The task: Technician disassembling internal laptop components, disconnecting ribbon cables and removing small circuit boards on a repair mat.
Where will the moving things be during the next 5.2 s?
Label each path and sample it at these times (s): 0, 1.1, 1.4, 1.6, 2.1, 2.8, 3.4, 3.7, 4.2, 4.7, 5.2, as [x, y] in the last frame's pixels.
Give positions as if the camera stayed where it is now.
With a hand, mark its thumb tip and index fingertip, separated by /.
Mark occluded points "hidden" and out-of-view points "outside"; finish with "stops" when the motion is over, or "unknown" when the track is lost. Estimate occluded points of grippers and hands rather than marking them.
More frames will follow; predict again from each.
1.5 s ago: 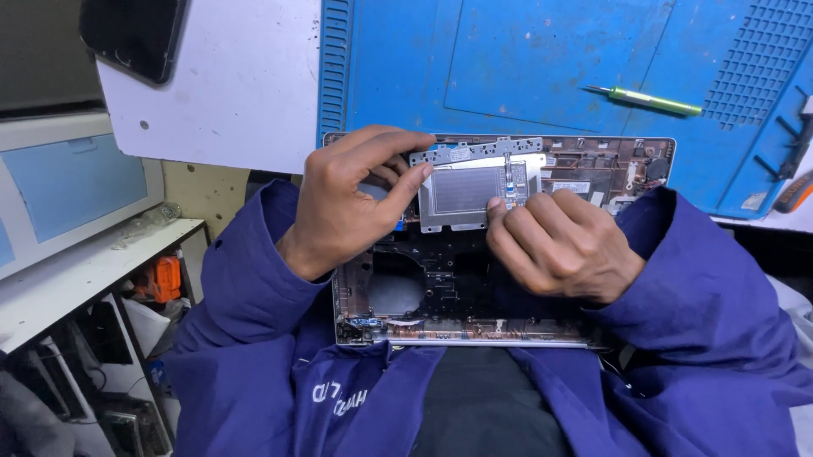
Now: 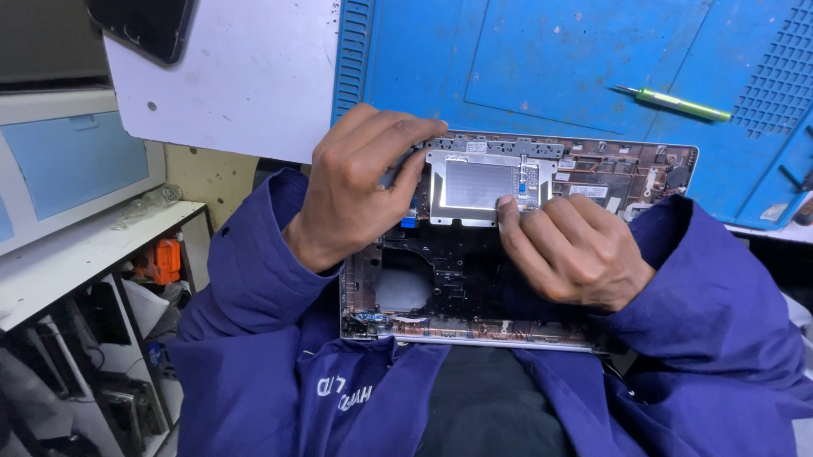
metal-framed touchpad module: [488, 188] [495, 190] [499, 189] [500, 185] [498, 185] [503, 184] [505, 181] [505, 182] [506, 186] [503, 183] [500, 177]
perforated metal touchpad button strip: [495, 147] [500, 141] [509, 142] [510, 139] [507, 137] [514, 137] stops
left hand: [428, 149]/[441, 128] [407, 137]/[456, 109] [443, 135]/[451, 110] [444, 136]/[456, 115] [438, 129]/[462, 113] [441, 119]/[462, 112] [432, 128]/[460, 113] [434, 129]/[459, 111] [433, 126]/[460, 107] [426, 132]/[458, 108] [414, 132]/[456, 120]
right hand: [510, 207]/[504, 205] [509, 205]/[518, 212] [510, 209]/[521, 214] [511, 205]/[523, 213] [509, 207]/[519, 209] [512, 203]/[526, 212] [514, 204]/[525, 204] [516, 203]/[522, 200] [518, 208]/[528, 211] [514, 204]/[525, 204] [511, 209]/[508, 197]

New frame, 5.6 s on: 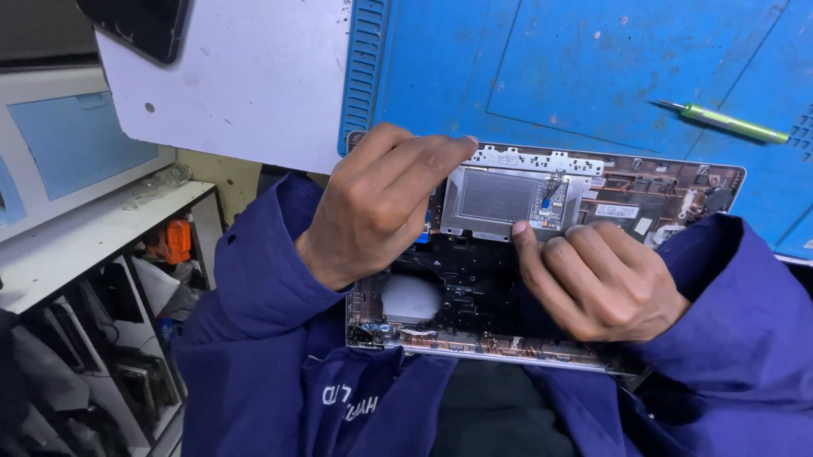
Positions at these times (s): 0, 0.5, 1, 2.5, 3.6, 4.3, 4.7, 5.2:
left hand: [419, 154]/[471, 145] [453, 189]/[459, 152] [479, 211]/[465, 215] [461, 202]/[461, 197] [448, 201]/[462, 212] [450, 205]/[454, 215] [471, 210]/[472, 212] [474, 213]/[477, 224]
right hand: [531, 233]/[521, 227] [590, 205]/[587, 189] [546, 231]/[551, 214] [542, 225]/[552, 220] [538, 226]/[548, 217] [536, 222]/[549, 220] [545, 239]/[538, 224] [611, 217]/[619, 208]

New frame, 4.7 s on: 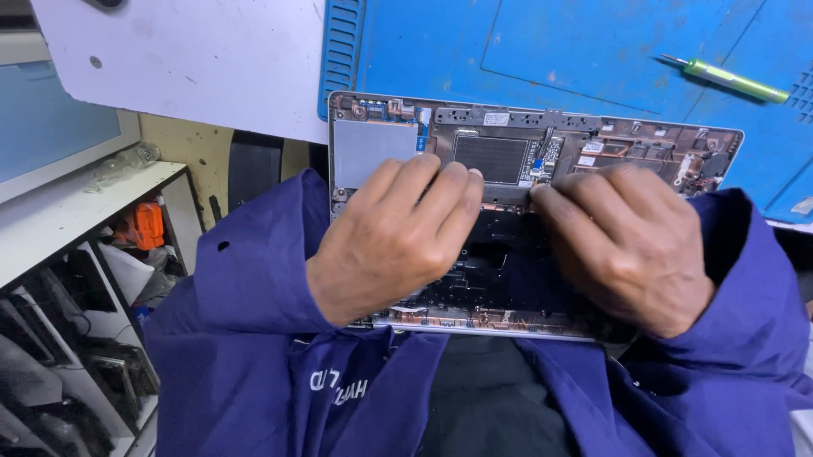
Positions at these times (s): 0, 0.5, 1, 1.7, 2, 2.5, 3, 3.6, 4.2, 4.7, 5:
metal-framed touchpad module: [500, 164] [513, 161] [511, 161] [511, 158] [526, 157] [517, 155] [515, 156] [511, 156] stops
green precision screwdriver: [727, 79] [727, 79] [727, 79] [727, 79] [738, 77] [625, 197] [577, 237] [576, 213] [579, 220] [575, 221] [592, 220]
left hand: [466, 174]/[466, 178] [468, 178]/[471, 191] [457, 173]/[467, 188] [472, 173]/[474, 177] [480, 137]/[510, 139] [495, 173]/[509, 178] [510, 178]/[512, 185] [510, 182]/[518, 181] [517, 181]/[517, 190] [518, 182]/[521, 191] [516, 178]/[522, 184]
right hand: [543, 205]/[535, 190] [612, 180]/[621, 170] [583, 136]/[598, 100] [769, 90]/[783, 67] [736, 62]/[755, 77] [641, 193]/[642, 189] [586, 248]/[589, 232] [588, 220]/[589, 208] [594, 228]/[592, 213] [588, 229]/[589, 214] [604, 222]/[605, 216]

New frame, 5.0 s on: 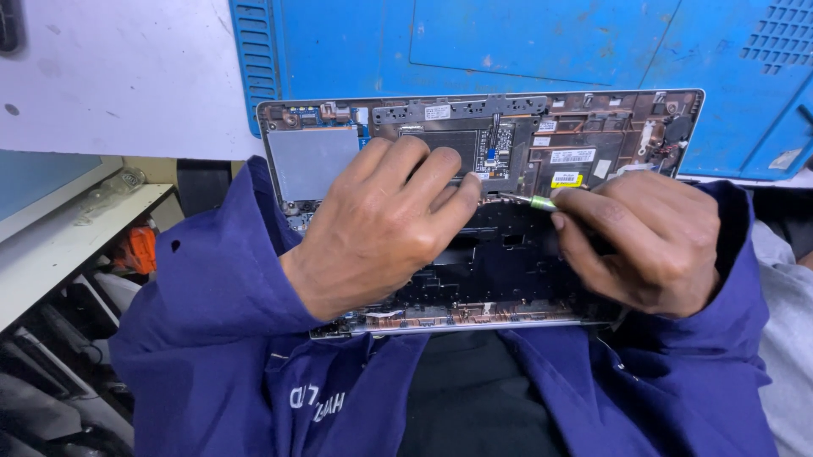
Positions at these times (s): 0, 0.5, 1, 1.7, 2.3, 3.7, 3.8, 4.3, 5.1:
perforated metal touchpad button strip: [460, 110] [460, 110] [456, 108] [452, 122] [453, 149] [441, 105] [440, 104] [427, 107] [438, 113]
green precision screwdriver: [547, 204] [548, 207] [541, 227] [591, 203] [603, 185] [553, 119] [555, 116] [537, 129] [537, 140]
left hand: [459, 172]/[466, 178] [442, 175]/[455, 176] [384, 139]/[382, 101] [364, 111]/[378, 123] [357, 125]/[379, 145] [338, 81]/[367, 81] [325, 81]/[364, 83] [345, 85]/[347, 92] [376, 135]/[373, 116]
right hand: [559, 205]/[560, 199] [555, 210]/[546, 184] [527, 206]/[519, 171] [585, 173]/[560, 151] [579, 166]/[565, 135] [559, 109]/[517, 84] [563, 113]/[521, 81] [564, 122]/[515, 91] [562, 123]/[523, 112]

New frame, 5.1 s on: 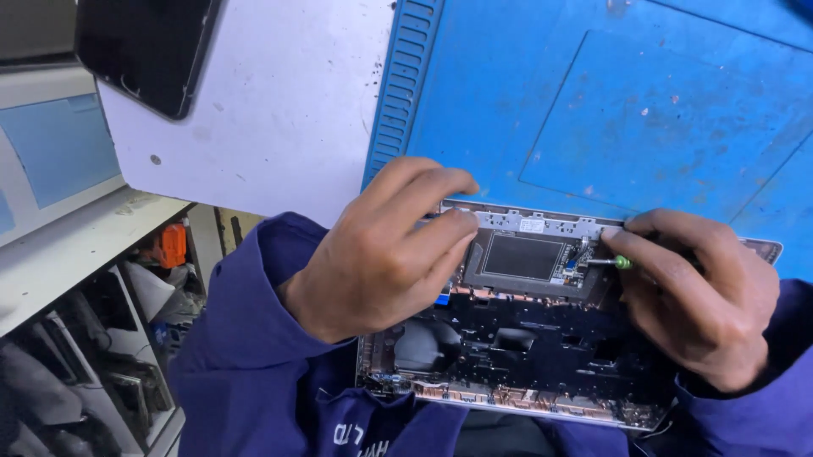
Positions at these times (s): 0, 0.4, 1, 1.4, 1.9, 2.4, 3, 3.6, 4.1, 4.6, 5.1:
metal-framed touchpad module: [535, 260] [535, 260] [535, 260] [535, 260] [535, 260] [535, 260] [538, 260] [566, 291] [551, 277] [552, 267] [544, 277]
perforated metal touchpad button strip: [536, 225] [542, 225] [537, 219] [545, 229] [546, 257] [541, 261] [554, 299] [577, 298] [618, 211] [603, 224] [589, 241]
green precision screwdriver: [622, 263] [630, 264] [618, 248] [620, 246] [622, 252] [635, 278] [660, 315] [699, 329] [709, 295] [719, 295] [703, 293]
left hand: [475, 234]/[479, 221] [478, 241]/[491, 208] [481, 227]/[491, 199] [492, 235]/[498, 227] [481, 281]/[489, 299] [482, 264]/[517, 221] [521, 314]/[539, 232] [564, 313]/[592, 288] [553, 278]/[588, 254] [553, 268]/[578, 244] [553, 300]/[588, 260]
right hand: [647, 249]/[611, 232] [649, 254]/[618, 233] [616, 244]/[613, 209] [613, 241]/[614, 223] [601, 249]/[600, 222] [603, 271]/[605, 264] [611, 306]/[611, 298] [660, 310]/[653, 302] [666, 281]/[681, 254] [672, 280]/[686, 260] [662, 273]/[677, 264]

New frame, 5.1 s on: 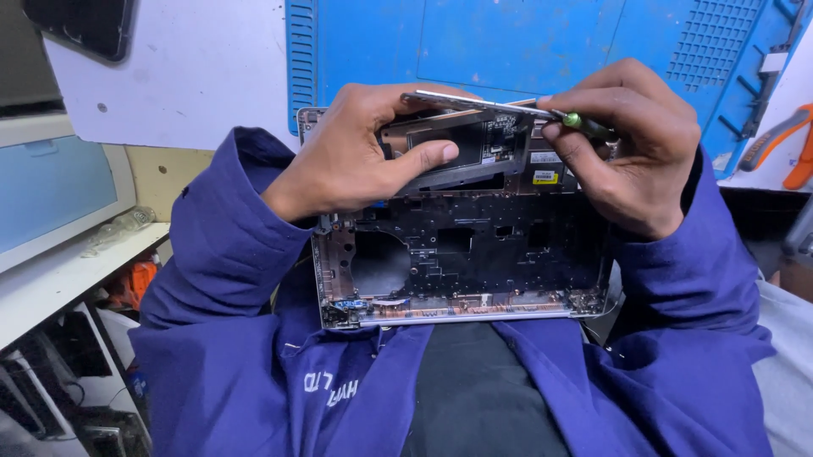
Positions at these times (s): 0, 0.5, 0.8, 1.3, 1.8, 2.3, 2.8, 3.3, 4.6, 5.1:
metal-framed touchpad module: [457, 151] [461, 156] [462, 156] [463, 158] [428, 101] [434, 109] [442, 118] [448, 121] [438, 88] [470, 123]
perforated metal touchpad button strip: [483, 105] [474, 116] [473, 117] [471, 119] [419, 49] [424, 58] [438, 66] [444, 72] [418, 36] [454, 72]
green precision screwdriver: [577, 122] [571, 125] [568, 124] [565, 118] [649, 103] [622, 112] [616, 116] [599, 124] [595, 125] [588, 135]
left hand: [456, 147]/[475, 104] [457, 153]/[474, 107] [457, 154]/[472, 111] [455, 149]/[470, 110] [410, 87]/[400, 47] [409, 90]/[411, 59] [416, 95]/[418, 59] [418, 101]/[425, 66] [392, 74]/[393, 42] [429, 119]/[431, 89]
right hand: [545, 118]/[550, 102] [542, 121]/[546, 107] [541, 123]/[541, 104] [545, 124]/[545, 94] [619, 91]/[605, 82] [587, 101]/[576, 94] [579, 109]/[574, 102] [565, 120]/[558, 110] [567, 122]/[550, 108] [556, 138]/[587, 109]

